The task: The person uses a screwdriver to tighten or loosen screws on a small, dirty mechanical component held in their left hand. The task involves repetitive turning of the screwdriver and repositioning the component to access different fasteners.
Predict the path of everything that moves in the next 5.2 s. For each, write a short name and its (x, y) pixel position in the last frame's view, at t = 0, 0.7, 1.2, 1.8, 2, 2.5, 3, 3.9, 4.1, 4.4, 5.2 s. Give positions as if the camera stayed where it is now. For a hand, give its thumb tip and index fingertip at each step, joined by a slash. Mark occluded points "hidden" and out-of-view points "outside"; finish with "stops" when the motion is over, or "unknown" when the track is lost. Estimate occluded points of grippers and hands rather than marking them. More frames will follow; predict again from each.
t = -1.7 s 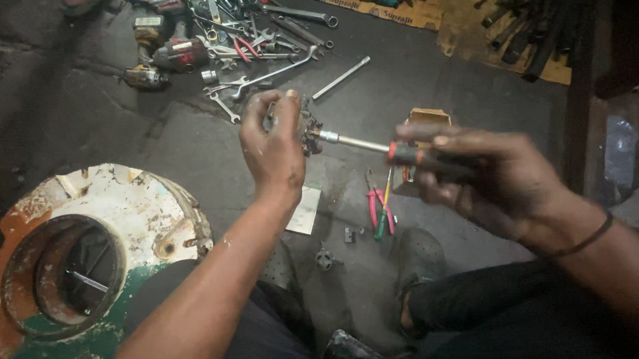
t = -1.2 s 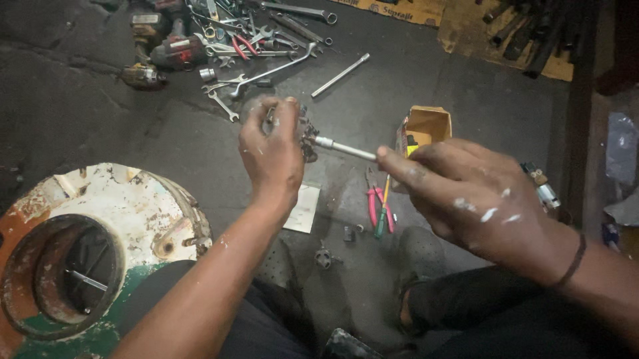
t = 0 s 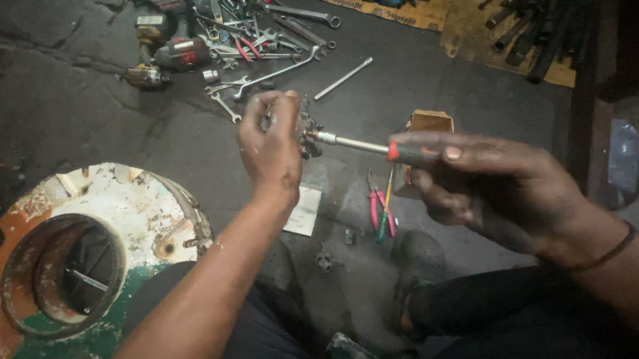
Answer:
screwdriver with red and black handle: (393, 152) (379, 162) (382, 167) (386, 157) (383, 167) (387, 152) (377, 166) (373, 172) (374, 167) (379, 160) (384, 145)
small dirty mechanical component: (300, 129) (295, 134) (289, 132) (291, 129) (292, 131) (295, 131) (291, 131) (287, 131) (287, 129) (287, 127) (288, 124)
left hand: (289, 93)/(292, 101) (275, 92)/(284, 100) (279, 97)/(280, 104) (278, 93)/(282, 102) (279, 92)/(280, 98) (279, 93)/(286, 106) (276, 95)/(282, 106) (272, 96)/(278, 103) (268, 92)/(278, 97) (269, 94)/(275, 101) (271, 88)/(275, 94)
right hand: (451, 154)/(399, 148) (402, 210)/(387, 151) (414, 194)/(391, 165) (437, 145)/(390, 162) (416, 188)/(393, 170) (449, 151)/(399, 144) (404, 190)/(386, 161) (395, 200)/(375, 160) (401, 212)/(382, 158) (430, 156)/(387, 177) (454, 143)/(412, 147)

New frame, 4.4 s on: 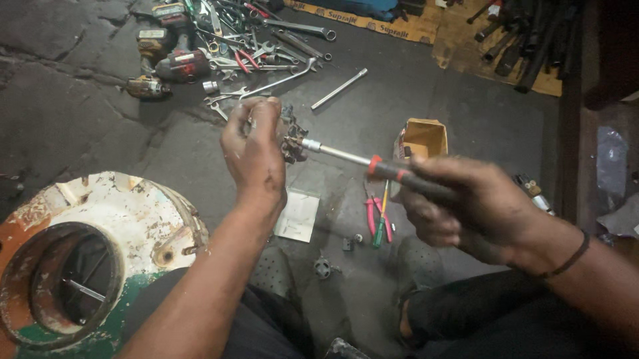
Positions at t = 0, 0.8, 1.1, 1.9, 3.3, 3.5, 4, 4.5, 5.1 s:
screwdriver with red and black handle: (375, 166) (380, 151) (381, 163) (381, 162) (377, 155) (381, 148) (376, 160) (381, 162) (386, 148)
left hand: (269, 103)/(275, 109) (270, 97)/(274, 103) (275, 100)/(278, 109) (278, 106)/(282, 114) (277, 111)/(281, 119) (275, 110)/(281, 119) (277, 118)/(281, 123) (279, 108)/(282, 119) (280, 109)/(283, 115)
right hand: (424, 160)/(384, 182) (446, 148)/(407, 152) (426, 173)/(397, 155) (429, 156)/(391, 157) (424, 182)/(409, 155) (463, 135)/(419, 141) (430, 191)/(405, 166) (428, 178)/(419, 156) (438, 177)/(435, 158)

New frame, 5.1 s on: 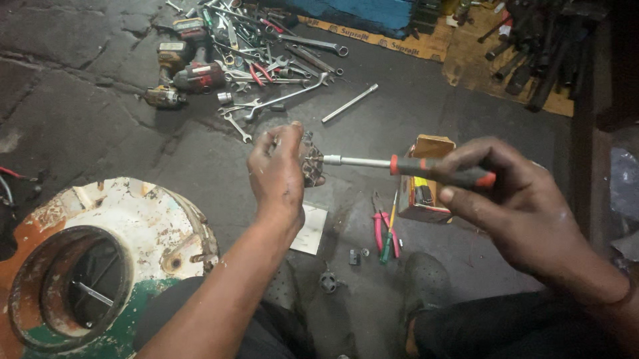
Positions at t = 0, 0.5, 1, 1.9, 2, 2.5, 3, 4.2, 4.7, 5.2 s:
screwdriver with red and black handle: (397, 166) (394, 170) (401, 166) (469, 144) (468, 163) (426, 197) (415, 196) (397, 202) (399, 195) (393, 199)
small dirty mechanical component: (305, 159) (304, 160) (308, 157) (329, 164) (336, 168) (358, 184) (363, 189) (368, 196) stops
left hand: (294, 124)/(296, 129) (301, 125)/(298, 131) (322, 141)/(304, 128) (333, 139)/(322, 133) (333, 138)/(334, 142) (368, 166)/(362, 162) (377, 172)/(368, 166) (379, 170)/(370, 171) stops
right hand: (449, 196)/(446, 177) (454, 176)/(435, 169) (447, 179)/(439, 150) (439, 189)/(432, 173) (434, 200)/(434, 188) (392, 194)/(389, 214) (385, 203)/(378, 202) (383, 214)/(392, 206) (381, 203)/(384, 193) (381, 213)/(382, 204)

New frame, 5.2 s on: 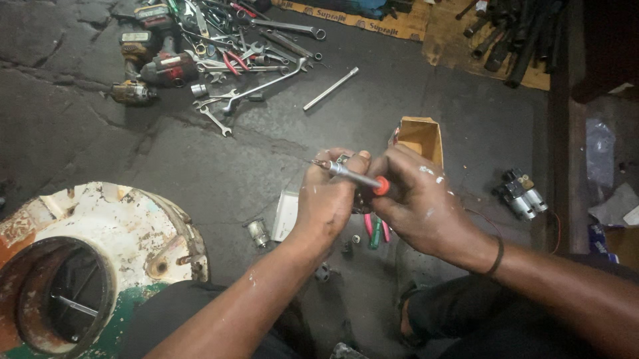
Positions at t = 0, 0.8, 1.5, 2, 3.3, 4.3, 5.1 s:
screwdriver with red and black handle: (380, 185) (381, 181) (383, 173) (379, 179) (375, 172) (384, 152) (389, 187)
small dirty mechanical component: (355, 185) (357, 187) (355, 184) (355, 185) (307, 133) (313, 122) (297, 138)
left hand: (364, 155)/(358, 161) (365, 150)/(363, 162) (362, 151)/(356, 156) (363, 154)/(359, 162) (285, 93)/(294, 107) (279, 78)/(300, 91) (275, 100)/(287, 112)
right hand: (369, 201)/(370, 191) (370, 196)/(374, 184) (368, 186)/(372, 174) (371, 193)/(370, 179) (361, 183)/(363, 176) (377, 157)/(371, 152) (396, 205)/(381, 177)

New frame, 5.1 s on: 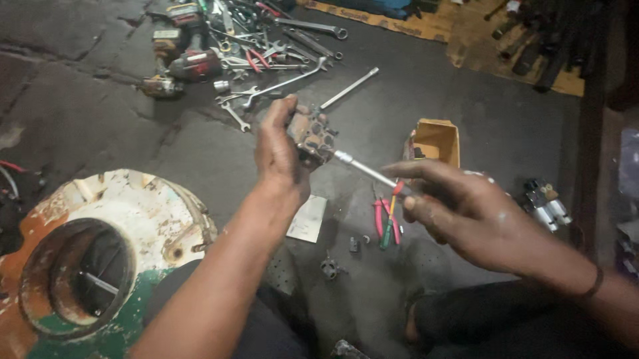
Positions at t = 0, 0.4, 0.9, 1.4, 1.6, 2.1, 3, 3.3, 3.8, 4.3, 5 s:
screwdriver with red and black handle: (398, 187) (392, 190) (394, 190) (393, 192) (395, 198) (399, 199) (390, 204) (387, 202) (396, 187) (393, 187) (385, 183)
small dirty mechanical component: (310, 136) (314, 134) (316, 135) (316, 136) (321, 138) (323, 133) (323, 135) (326, 139) (318, 134) (315, 137) (305, 135)
left hand: (290, 97)/(302, 109) (296, 99)/(308, 109) (296, 99)/(308, 110) (298, 101)/(308, 111) (304, 99)/(311, 105) (305, 102)/(312, 101) (306, 108)/(309, 100) (315, 114)/(316, 111) (302, 107)/(307, 108) (301, 111)/(305, 109) (286, 103)/(292, 107)
right hand: (405, 206)/(392, 178) (399, 210)/(381, 178) (399, 210)/(385, 182) (400, 205)/(382, 184) (413, 197)/(388, 193) (422, 187)/(383, 194) (400, 192)/(364, 199) (387, 206)/(372, 192) (402, 199)/(383, 165) (413, 192)/(384, 187) (415, 192)/(386, 165)

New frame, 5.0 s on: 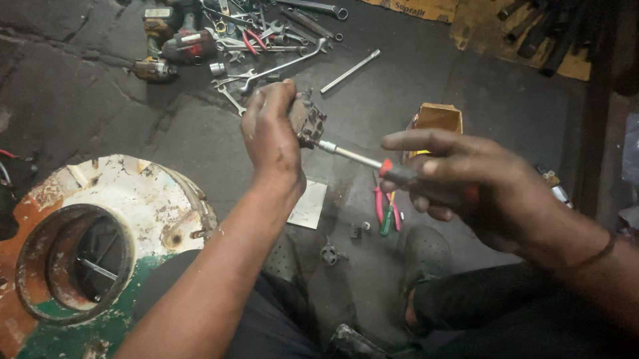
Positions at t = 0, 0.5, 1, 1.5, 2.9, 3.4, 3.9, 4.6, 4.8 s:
screwdriver with red and black handle: (387, 169) (386, 172) (379, 162) (383, 162) (384, 156) (373, 174) (376, 165) (386, 155) (387, 159)
small dirty mechanical component: (305, 119) (304, 118) (297, 119) (299, 123) (302, 123) (297, 129) (295, 124) (304, 126) (304, 128)
left hand: (285, 84)/(291, 89) (284, 89)/(288, 88) (276, 84)/(282, 91) (280, 95)/(284, 92) (280, 94)/(286, 95) (285, 100)/(289, 103) (275, 94)/(282, 93) (283, 100)/(290, 107) (286, 100)/(291, 106)
right hand: (418, 177)/(389, 150) (407, 185)/(384, 174) (399, 180)/(388, 134) (414, 168)/(398, 164) (426, 148)/(386, 157) (393, 206)/(358, 168) (417, 156)/(401, 195) (426, 159)/(413, 145) (426, 155)/(404, 158)

